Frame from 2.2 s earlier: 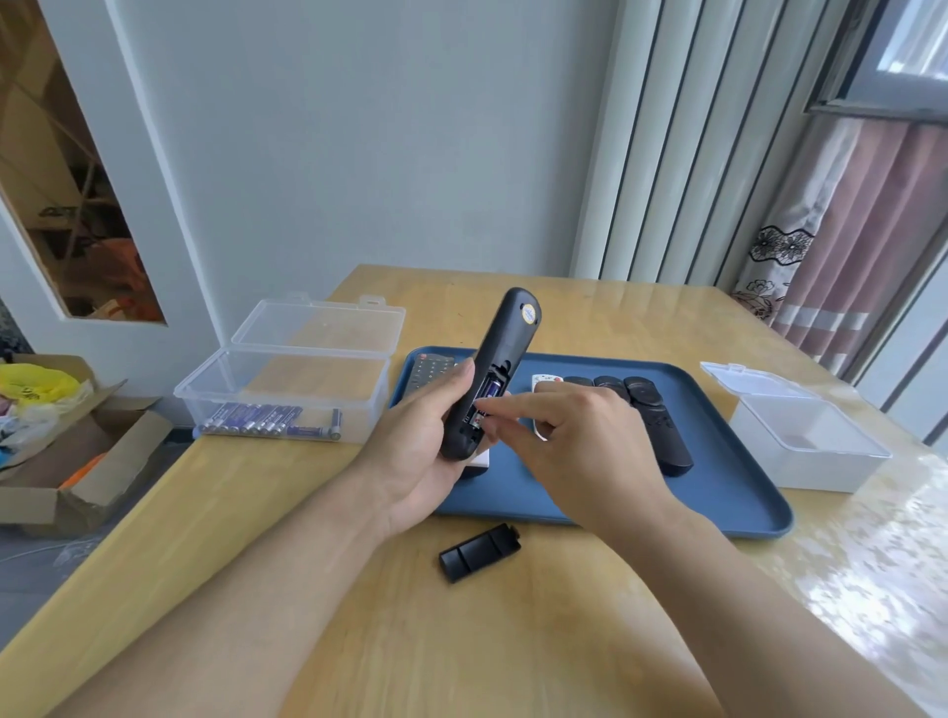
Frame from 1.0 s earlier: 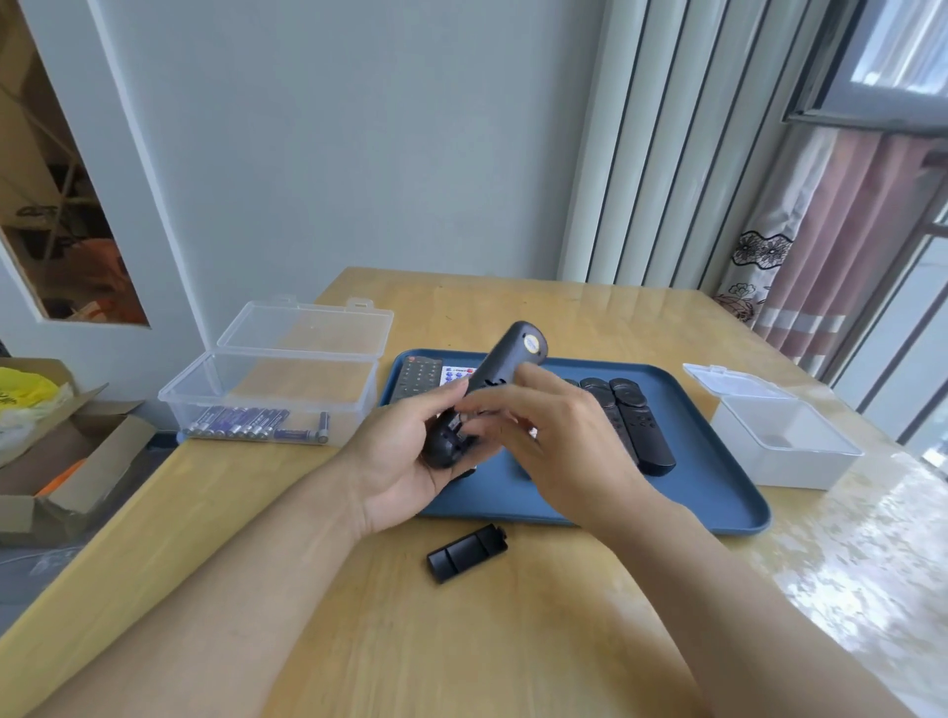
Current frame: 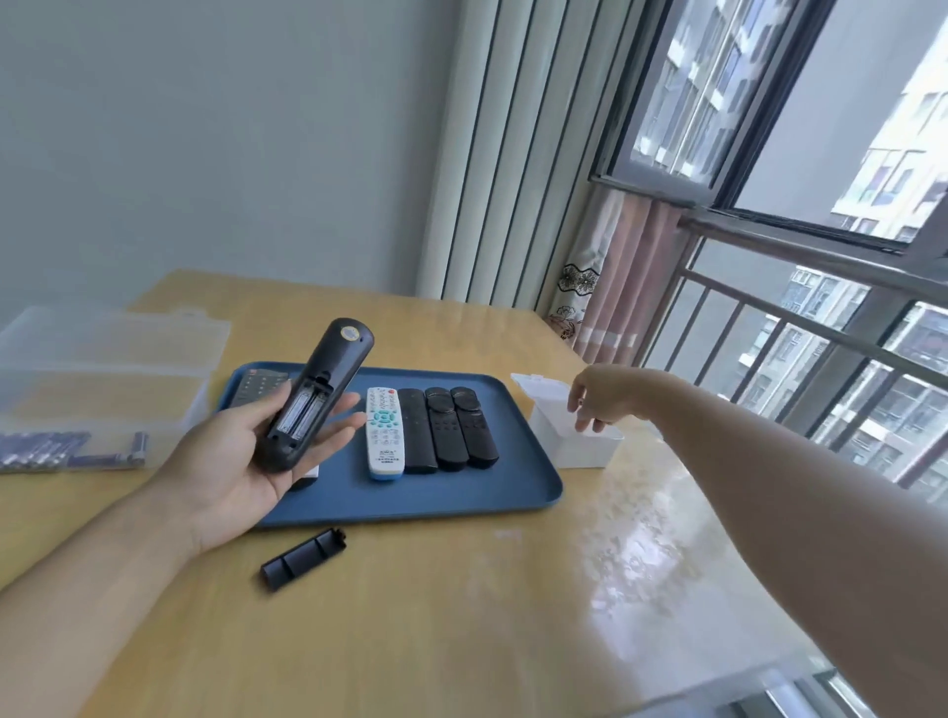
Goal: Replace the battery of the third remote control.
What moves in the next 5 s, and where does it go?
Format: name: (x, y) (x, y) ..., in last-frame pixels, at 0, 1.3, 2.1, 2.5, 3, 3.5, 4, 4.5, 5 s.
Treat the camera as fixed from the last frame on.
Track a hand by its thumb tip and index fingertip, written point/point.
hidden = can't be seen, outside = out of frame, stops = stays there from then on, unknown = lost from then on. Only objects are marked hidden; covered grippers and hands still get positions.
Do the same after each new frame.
gray remote with black back: (315, 394) (305, 387) (318, 403) (340, 429) (342, 467) (332, 492) stops
left hand: (292, 384)/(339, 387) (280, 380)/(326, 379) (310, 394)/(344, 390) (222, 376)/(238, 373) (224, 372)/(246, 378) outside outside outside outside
right hand: (587, 415)/(572, 412) (579, 430)/(580, 431) (320, 465)/(321, 415) (348, 472)/(348, 438) (335, 529)/(338, 476) (206, 380)/(181, 382) (107, 448)/(121, 434) (140, 414)/(98, 433) (110, 429)/(95, 443)

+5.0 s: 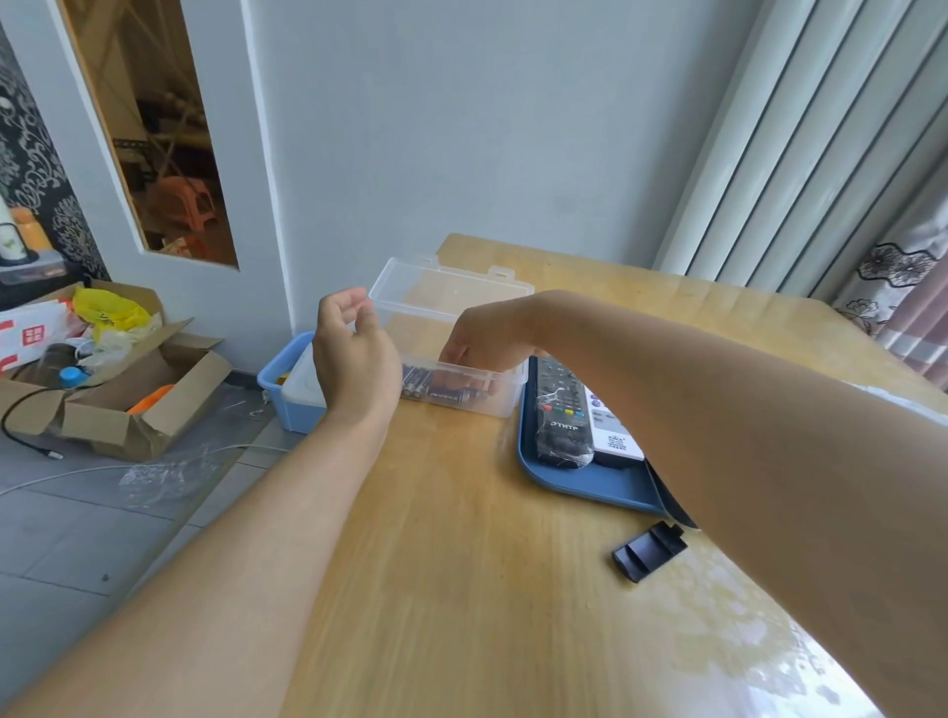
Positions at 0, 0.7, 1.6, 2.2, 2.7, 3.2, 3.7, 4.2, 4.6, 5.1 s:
gray remote with black back: (671, 500) (671, 500) (671, 500) (671, 500) (671, 500) (671, 500) (698, 453) (705, 364) (720, 362) (763, 390)
new purple battery: hidden hidden hidden hidden (524, 299) (720, 387) (791, 382) (864, 374) (828, 385) (776, 412)
new purple battery: hidden hidden hidden hidden (557, 324) (747, 442) (818, 444) (893, 437) (882, 435) (868, 433)
left hand: (356, 305)/(359, 292) (348, 310)/(358, 291) (334, 315)/(344, 292) (337, 317)/(344, 292) (508, 306)/(506, 305) (710, 373)/(721, 372) (721, 463)/(638, 408) (726, 396)/(671, 347) (753, 416)/(717, 373) (737, 395)/(773, 391)
right hand: (458, 373)/(441, 382) (449, 377)/(441, 381) (442, 398)/(454, 378) (444, 355)/(442, 358) (538, 293)/(537, 305) (728, 405)/(683, 415) (788, 401)/(763, 400) (856, 389)/(840, 388) (850, 376)/(835, 370) (784, 405)/(807, 394)

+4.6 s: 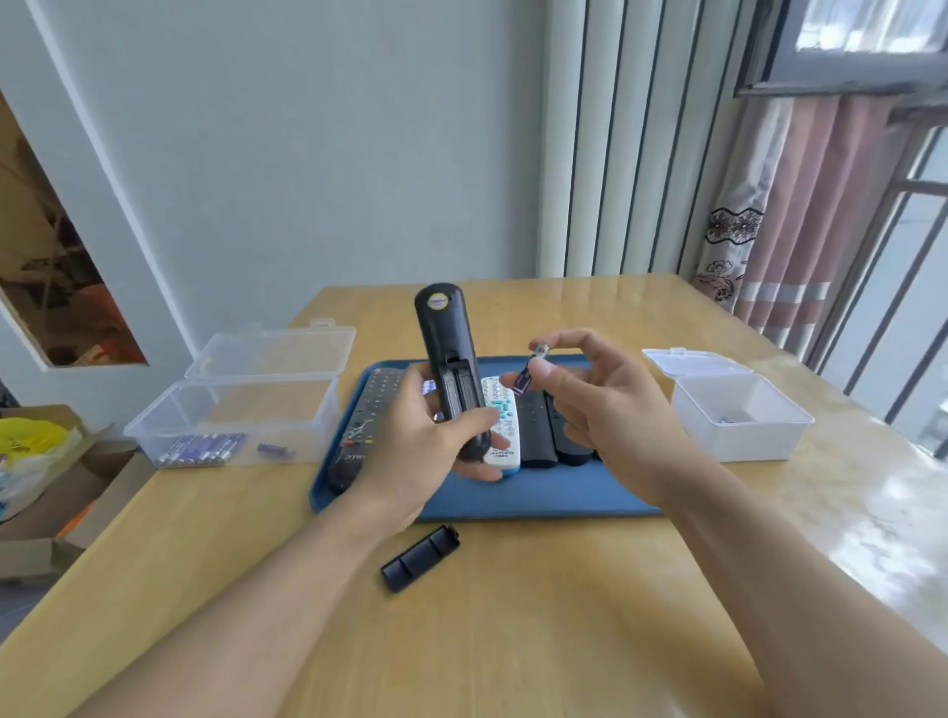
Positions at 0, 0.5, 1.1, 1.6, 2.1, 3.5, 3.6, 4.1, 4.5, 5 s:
gray remote with black back: (452, 370) (481, 387) (485, 396) (483, 400) (428, 384) (440, 382) (441, 381) (449, 384) (439, 383) (438, 383)
new purple battery: (529, 370) (489, 405) (483, 432) (482, 447) (441, 412) (451, 418) (450, 410) (474, 413) stops
new purple battery: (578, 404) (559, 406) (550, 409) (547, 412) (544, 415) (497, 396) (494, 399) (488, 397) (474, 401) (473, 402)
left hand: (495, 411)/(466, 379) (466, 397)/(505, 384) (471, 393)/(500, 405) (483, 409)/(496, 397) (429, 379)/(446, 378) (458, 378)/(466, 377) (447, 373)/(465, 382) (459, 392)/(461, 385) (464, 401)/(458, 382) (457, 395)/(457, 379)
right hand: (538, 359)/(536, 356) (499, 397)/(503, 384) (487, 415)/(488, 397) (479, 427)/(528, 403) (531, 385)/(509, 380) (502, 414)/(475, 394) (500, 417)/(474, 400) (502, 397)/(493, 395) (489, 420)/(482, 393) (494, 411)/(486, 392)

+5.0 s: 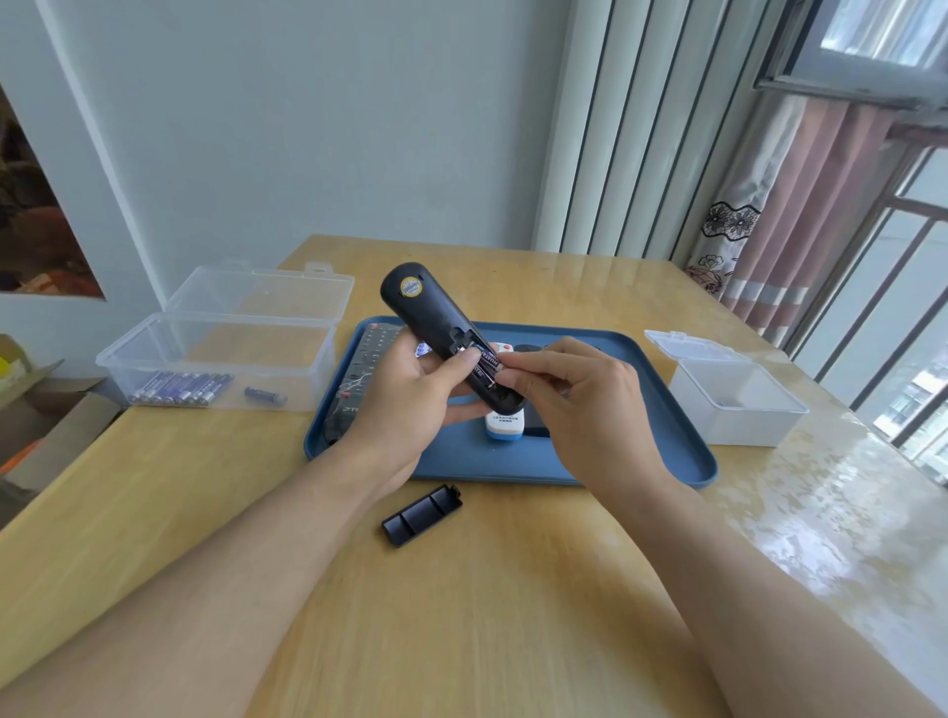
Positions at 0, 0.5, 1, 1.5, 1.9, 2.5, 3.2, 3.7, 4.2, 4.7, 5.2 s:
gray remote with black back: (452, 339) (457, 343) (466, 348) (462, 343) (421, 332) (450, 347) (490, 358) (496, 364) (502, 356) (492, 358) (442, 360)
black battery cover: (422, 514) (422, 514) (422, 514) (422, 514) (419, 513) (508, 338) (503, 378) (502, 383) (502, 385) (502, 384) hidden
new purple battery: (478, 373) (473, 373) (478, 376) (475, 370) (420, 359) (445, 363) (482, 371) hidden hidden hidden hidden
new purple battery: (487, 361) (486, 368) (488, 373) (485, 367) (432, 357) (457, 362) (491, 365) hidden hidden hidden hidden
left hand: (471, 353)/(471, 337) (482, 364)/(477, 342) (477, 349)/(486, 344) (470, 349)/(480, 341) (421, 322)/(434, 320) (442, 330)/(463, 312) (475, 357)/(505, 330) (480, 364)/(516, 344) (482, 358)/(514, 327) (500, 352)/(508, 331) (434, 326)/(461, 350)
right hand: (508, 373)/(502, 353) (496, 387)/(509, 382) (488, 395)/(521, 379) (496, 371)/(512, 379) (442, 514)/(428, 484) (530, 346)/(532, 357) (522, 355)/(509, 328) (521, 359)/(515, 342) (512, 365)/(525, 337) (515, 362)/(505, 342) (450, 433)/(443, 384)

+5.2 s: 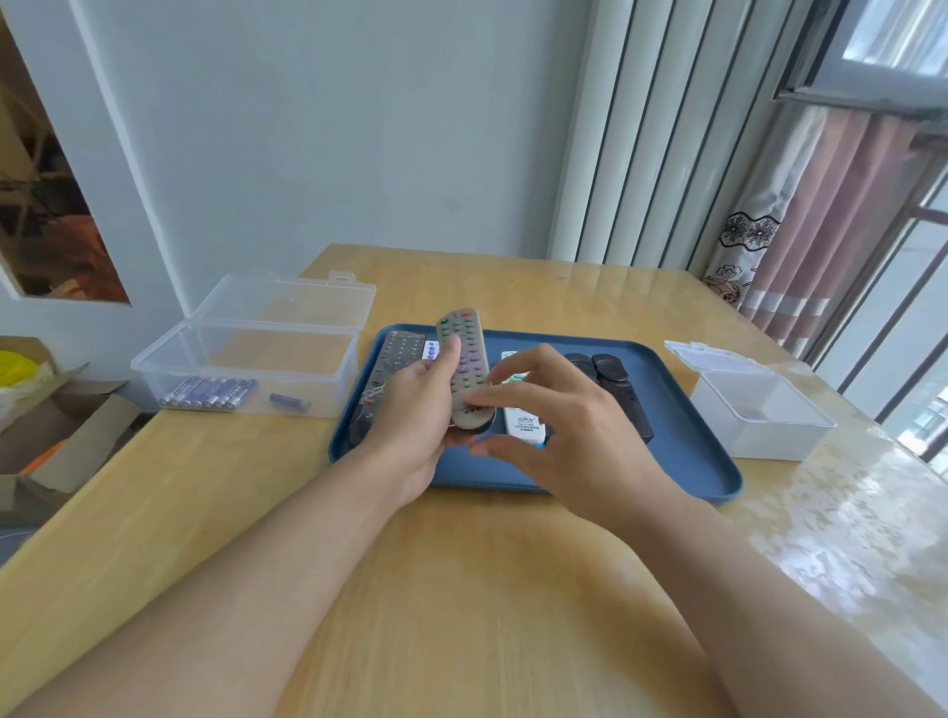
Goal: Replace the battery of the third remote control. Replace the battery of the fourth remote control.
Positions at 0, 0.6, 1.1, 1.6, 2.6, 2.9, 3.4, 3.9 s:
gray remote with black back: (465, 369) (489, 380) (477, 395) stops
white remote with blue back: (521, 407) (521, 407) (521, 407) (521, 407) (524, 434) (531, 432) (567, 318) (513, 343)
blue battery cover: hidden hidden hidden hidden hidden hidden (599, 336) (486, 388)
left hand: (458, 335)/(484, 359) (425, 380)/(435, 359) (429, 384)/(433, 375) (454, 382)/(459, 367) (475, 400)/(479, 388) (476, 400)/(478, 387) (487, 370)/(494, 376) (478, 339)/(505, 344)
right hand: (475, 442)/(468, 392) (499, 409)/(497, 379) (482, 466)/(483, 432) (502, 442)/(515, 373) (480, 503)/(493, 443) (501, 476)/(498, 439) (599, 325)/(606, 321) (513, 389)/(520, 394)

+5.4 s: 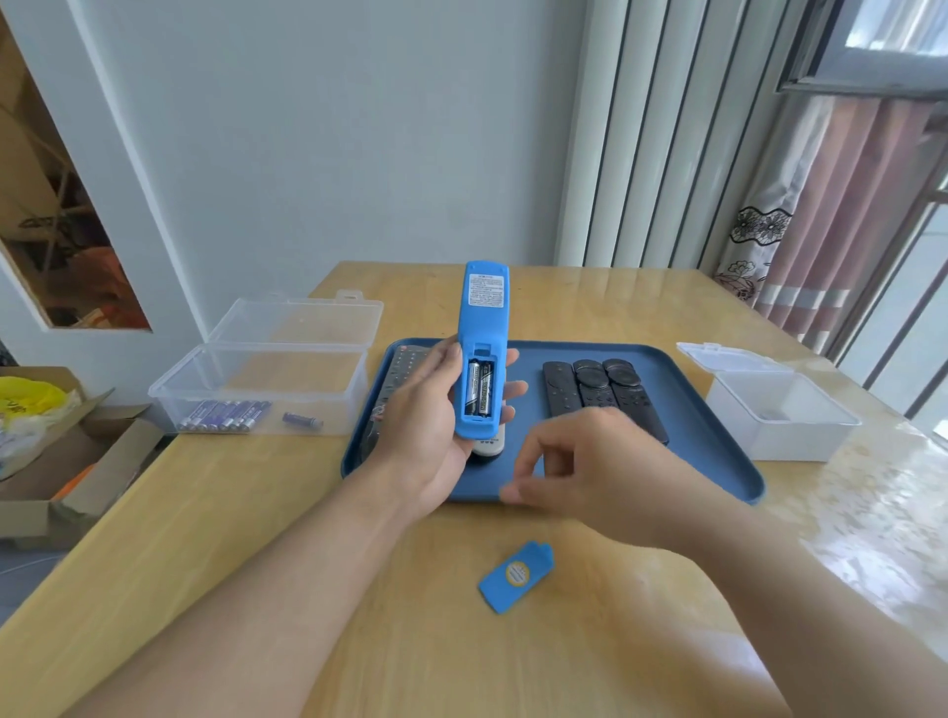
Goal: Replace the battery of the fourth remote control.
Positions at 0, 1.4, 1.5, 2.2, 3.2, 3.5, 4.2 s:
white remote with blue back: (481, 351) (520, 370) (519, 367) (525, 375) (489, 348) (511, 363) (503, 366)
black and silver battery: (484, 388) (523, 412) (523, 411) (533, 404) (560, 375) (572, 407) hidden
black and silver battery: (472, 388) (512, 410) (511, 409) (521, 422) (487, 390) (497, 407) (502, 399)
left hand: (454, 348)/(491, 339) (498, 371)/(534, 359) (498, 369)/(535, 355) (516, 378)/(548, 358) (480, 339)/(507, 334) (495, 353)/(531, 354) (494, 352)/(522, 341)
right hand: (499, 490)/(527, 487) (528, 396)/(520, 390) (531, 395)/(517, 383) (545, 388)/(531, 392) (568, 359)/(557, 362) (521, 407)/(511, 404) (502, 409)/(491, 417)

